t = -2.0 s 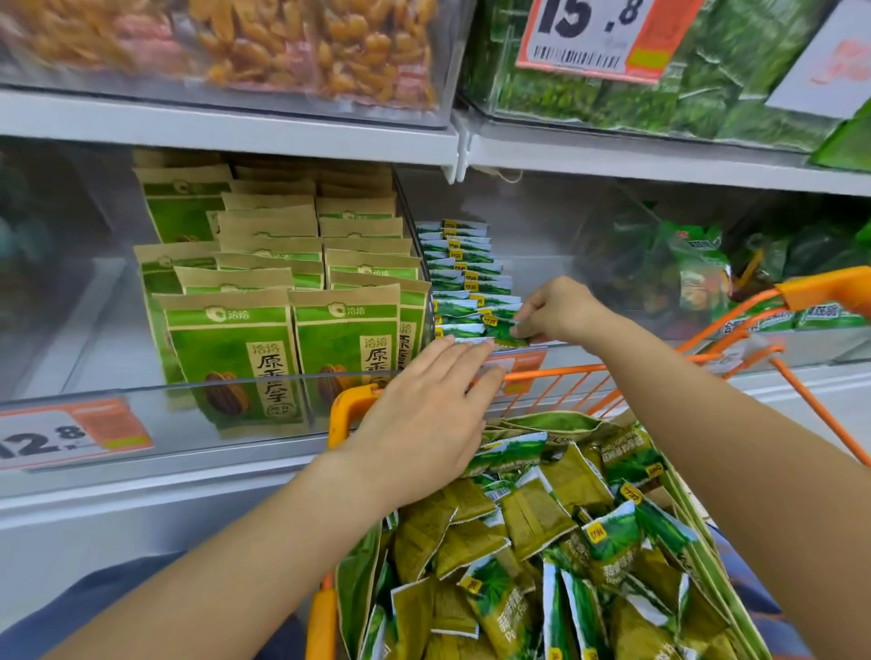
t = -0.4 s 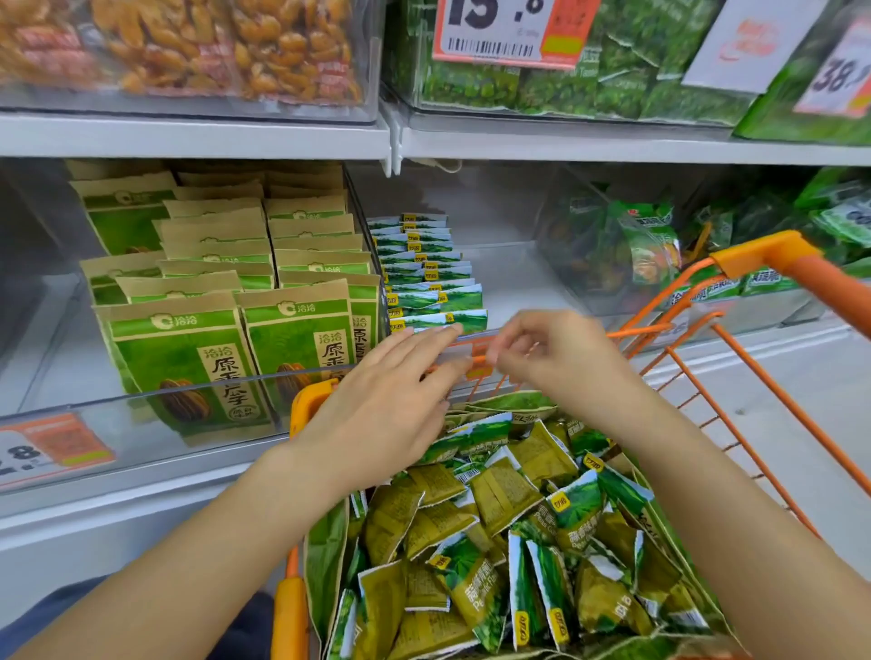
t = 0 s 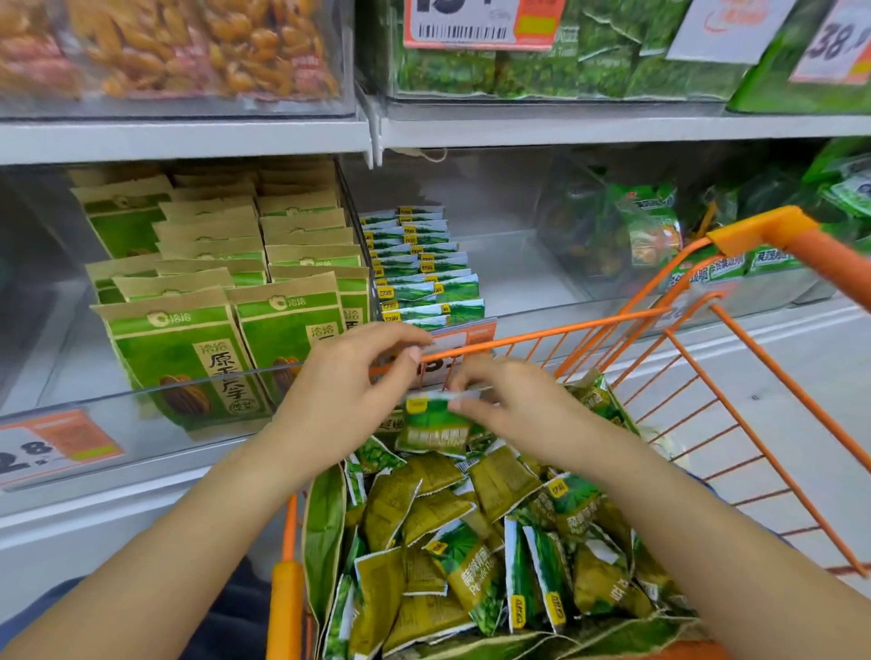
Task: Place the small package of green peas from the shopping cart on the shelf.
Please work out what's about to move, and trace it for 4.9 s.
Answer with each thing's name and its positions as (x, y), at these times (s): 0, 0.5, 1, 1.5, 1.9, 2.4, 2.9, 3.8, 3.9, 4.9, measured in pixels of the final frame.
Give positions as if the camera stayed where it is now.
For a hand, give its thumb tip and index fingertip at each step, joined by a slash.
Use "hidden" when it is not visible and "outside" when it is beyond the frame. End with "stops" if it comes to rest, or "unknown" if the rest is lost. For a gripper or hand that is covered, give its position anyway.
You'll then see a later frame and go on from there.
small green pea packet: (435, 420) (448, 363) (479, 304) (465, 313) (460, 304) (460, 304) (460, 304) (460, 304) hidden hidden
small green pea packet: (613, 468) (613, 468) (613, 468) (613, 468) (613, 468) (613, 468) (610, 465) (496, 281) (483, 298) (467, 307)
left hand: (424, 344)/(437, 337) (442, 345)/(431, 355) (422, 397)/(437, 345) (424, 398)/(435, 344) (422, 399)/(433, 344) (423, 399)/(434, 345) (436, 405)/(442, 349) (416, 380)/(420, 331) (418, 381)/(422, 326) (420, 383)/(424, 336)
right hand: (448, 399)/(449, 402) (451, 387)/(449, 357) (497, 320)/(506, 314) (483, 332)/(482, 315) (464, 315)/(476, 281) (477, 290)/(490, 237) (608, 446)/(624, 448) (513, 263)/(509, 259) (496, 283)/(496, 283) (548, 386)/(555, 380)

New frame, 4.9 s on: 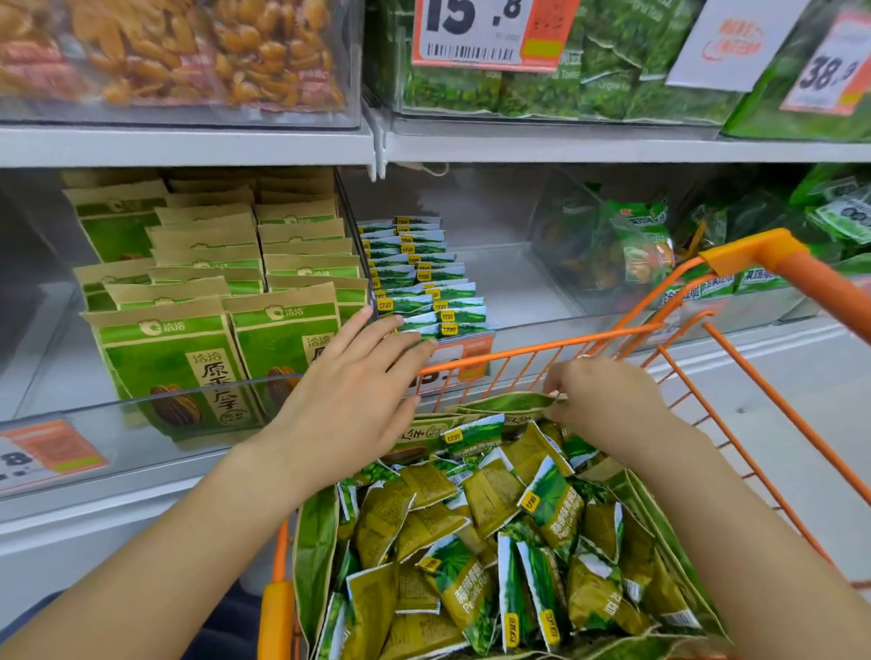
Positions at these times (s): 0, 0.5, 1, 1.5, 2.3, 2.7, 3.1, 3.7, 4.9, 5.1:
small green pea packet: (474, 435) (474, 435) (451, 443) (462, 393) (471, 325) (471, 335) (464, 333) (472, 331) hidden hidden
small green pea packet: hidden hidden hidden hidden hidden hidden hidden hidden (499, 296) (518, 310)
left hand: (416, 396)/(421, 348) (428, 393)/(441, 369) (426, 395)/(434, 381) (472, 401)/(458, 365) (415, 383)/(429, 354) (411, 382)/(420, 367) (410, 383)/(418, 372) (497, 496)/(500, 471) (490, 301)/(487, 287) (509, 311)/(510, 293)
right hand: (544, 401)/(550, 394) (487, 435)/(521, 441) (464, 412)/(470, 407) (486, 354)/(494, 358) (492, 322)/(491, 323) (492, 322)/(486, 332) (455, 324)/(479, 349) (511, 410)/(512, 424) (557, 361)/(555, 316) (559, 293)/(551, 280)

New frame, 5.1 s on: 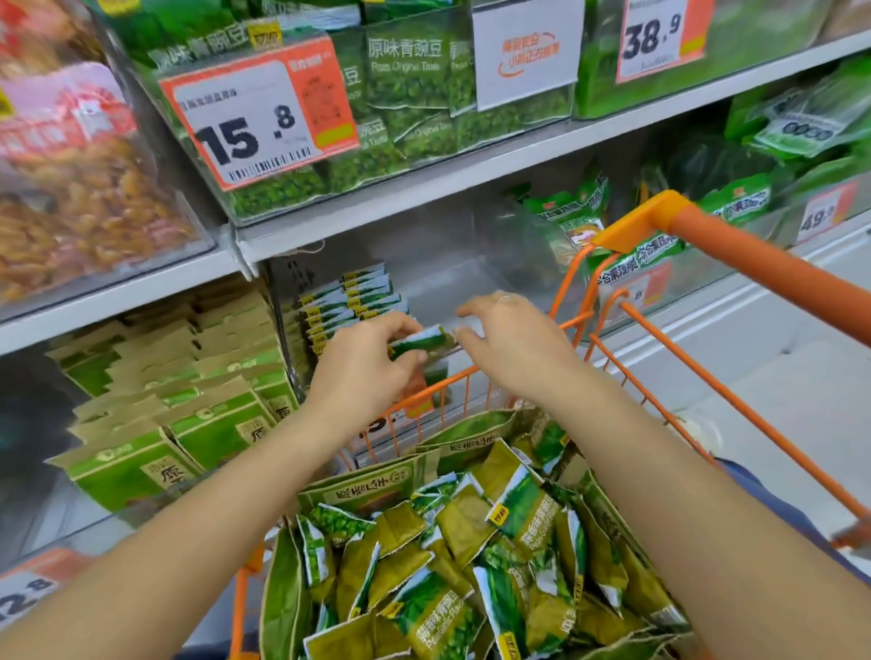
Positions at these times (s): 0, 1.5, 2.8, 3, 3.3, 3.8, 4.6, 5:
small green pea packet: (423, 346) hidden (401, 281) stops
small green pea packet: (525, 510) (525, 510) (460, 387) (464, 360) (421, 275) (415, 273) (416, 274) (410, 279)
left hand: (423, 346)/(422, 328) (419, 263)/(441, 259) (465, 393)/(464, 385) (464, 367)/(463, 360) (425, 279)/(419, 277) (419, 273)/(399, 262) (391, 275)/(385, 245) (442, 323)/(443, 292)
right hand: (463, 316)/(463, 303) (471, 303)/(474, 330) (465, 385)/(467, 388) (476, 328)/(472, 343) (461, 309)/(479, 332) (482, 317)/(496, 346) (478, 315)/(490, 346) (463, 326)/(464, 324)

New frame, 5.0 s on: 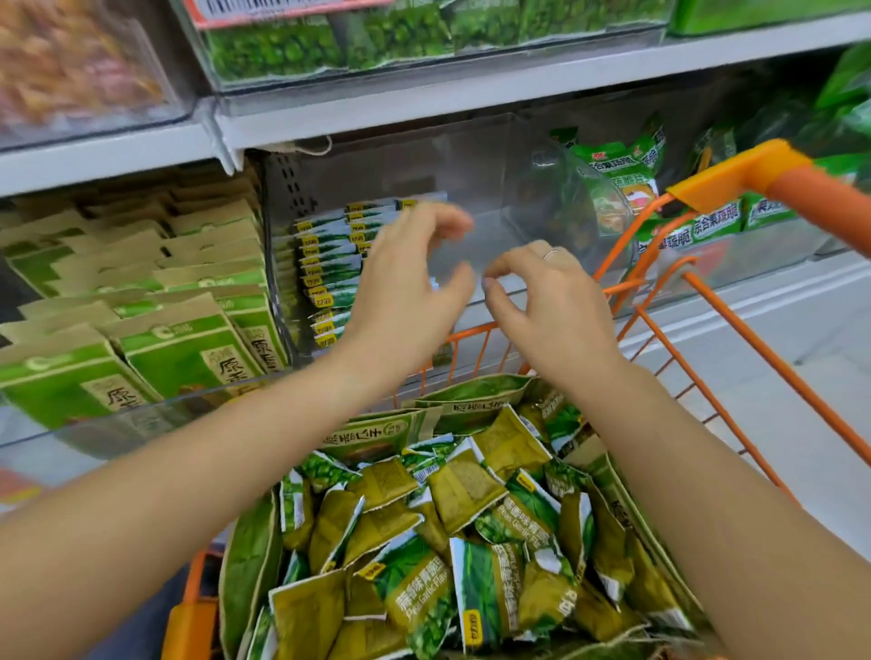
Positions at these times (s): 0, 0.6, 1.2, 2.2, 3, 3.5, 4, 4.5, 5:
small green pea packet: (512, 444) (503, 437) (443, 356) (426, 216) (432, 226) (440, 266) stops
small green pea packet: (465, 489) (465, 489) (465, 489) (465, 489) (465, 489) (461, 487) (460, 430) (413, 376) (428, 335)
left hand: (462, 268)/(469, 230) (458, 418)/(464, 397) (437, 357)/(449, 348) (435, 220)/(418, 206) (418, 201)/(399, 175) (437, 396)/(448, 398) (443, 453)/(469, 400) (441, 390)/(420, 342) (452, 340)/(440, 325)
right hand: (485, 276)/(485, 276) (502, 434)/(542, 458) (476, 300)/(476, 327) (493, 330)/(508, 285) (486, 330)/(502, 282) (460, 481)/(478, 438) (485, 418)/(462, 395) (445, 343)/(435, 351) (474, 313)/(470, 309)

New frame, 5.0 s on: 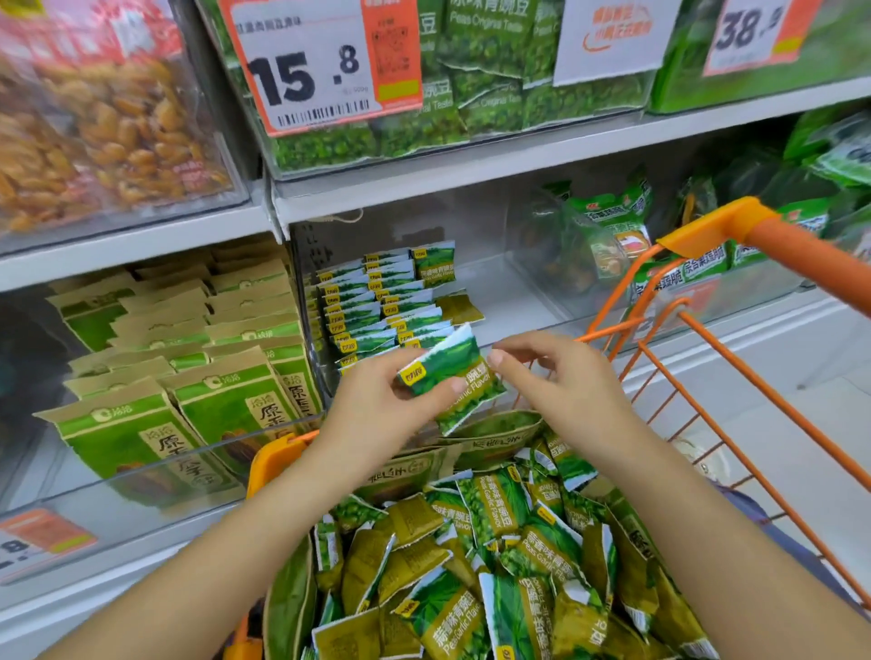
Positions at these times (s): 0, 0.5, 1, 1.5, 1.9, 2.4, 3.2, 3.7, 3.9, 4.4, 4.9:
small green pea packet: (459, 309) (454, 289) (451, 273) (448, 261) (445, 262) (436, 279) stops
small green pea packet: (453, 377) (497, 315) (483, 319) (450, 282) (448, 288) (437, 292) stops
small green pea packet: hidden hidden hidden hidden hidden hidden (450, 414) (460, 274) (459, 288) (452, 290) (449, 290)
left hand: (476, 381)/(463, 367) (500, 312)/(477, 307) (478, 304)/(465, 303) (437, 260)/(431, 242) (440, 261)/(438, 253) (460, 492)/(446, 477) (458, 411)/(454, 398) (463, 272)/(445, 253) (462, 285)/(444, 273) (440, 297)/(434, 265) (460, 267)/(436, 218)
right hand: (493, 355)/(488, 351) (510, 358)/(513, 366) (513, 351)/(510, 365) (512, 352)/(505, 365) (511, 352)/(507, 365) (446, 432)/(445, 420) (456, 388)/(452, 401) (507, 363)/(513, 320) (504, 378)/(514, 336) (504, 364)/(509, 315) (502, 352)/(499, 333)

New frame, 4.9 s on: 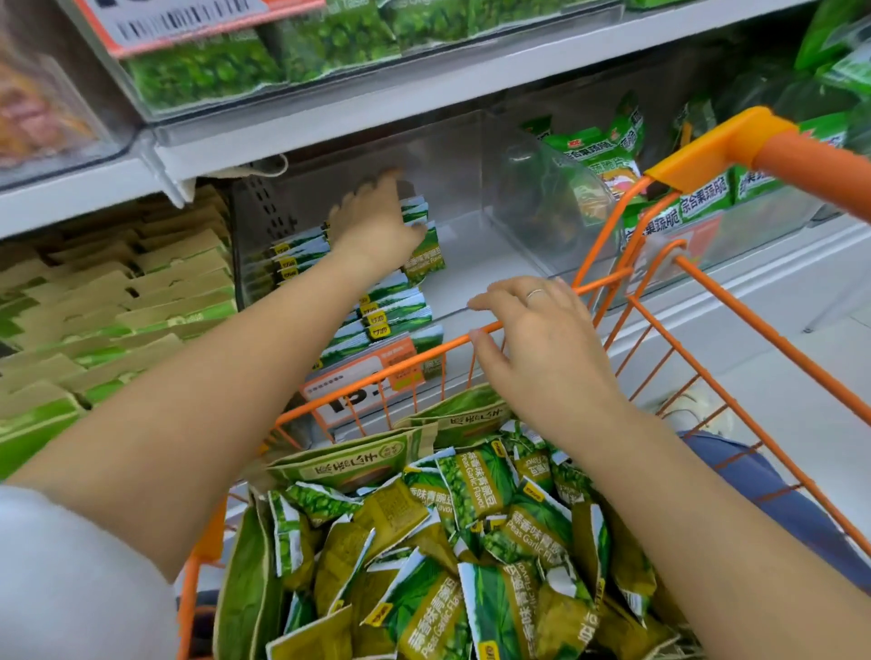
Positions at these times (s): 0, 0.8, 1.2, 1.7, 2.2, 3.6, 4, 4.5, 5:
small green pea packet: (499, 608) (456, 512) (427, 461) (401, 341) (421, 226) (395, 276) (395, 276) hidden hidden
small green pea packet: (425, 611) (425, 611) (425, 611) (425, 611) (425, 611) (412, 604) (400, 468) (431, 237) (437, 271)
left hand: (426, 225)/(395, 170) (373, 448)/(416, 463) (414, 481)/(422, 468) (386, 369)/(387, 346) (422, 230)/(408, 235) (389, 429)/(407, 425) (414, 432)/(421, 441) (435, 238)/(425, 246) (423, 271)/(412, 265)
right hand: (469, 320)/(468, 297) (418, 475)/(441, 469) (393, 424)/(416, 420) (441, 330)/(422, 322) (481, 333)/(499, 263) (423, 577)/(443, 546) (415, 436)/(437, 432) (468, 339)/(482, 280) (477, 342)/(485, 269)

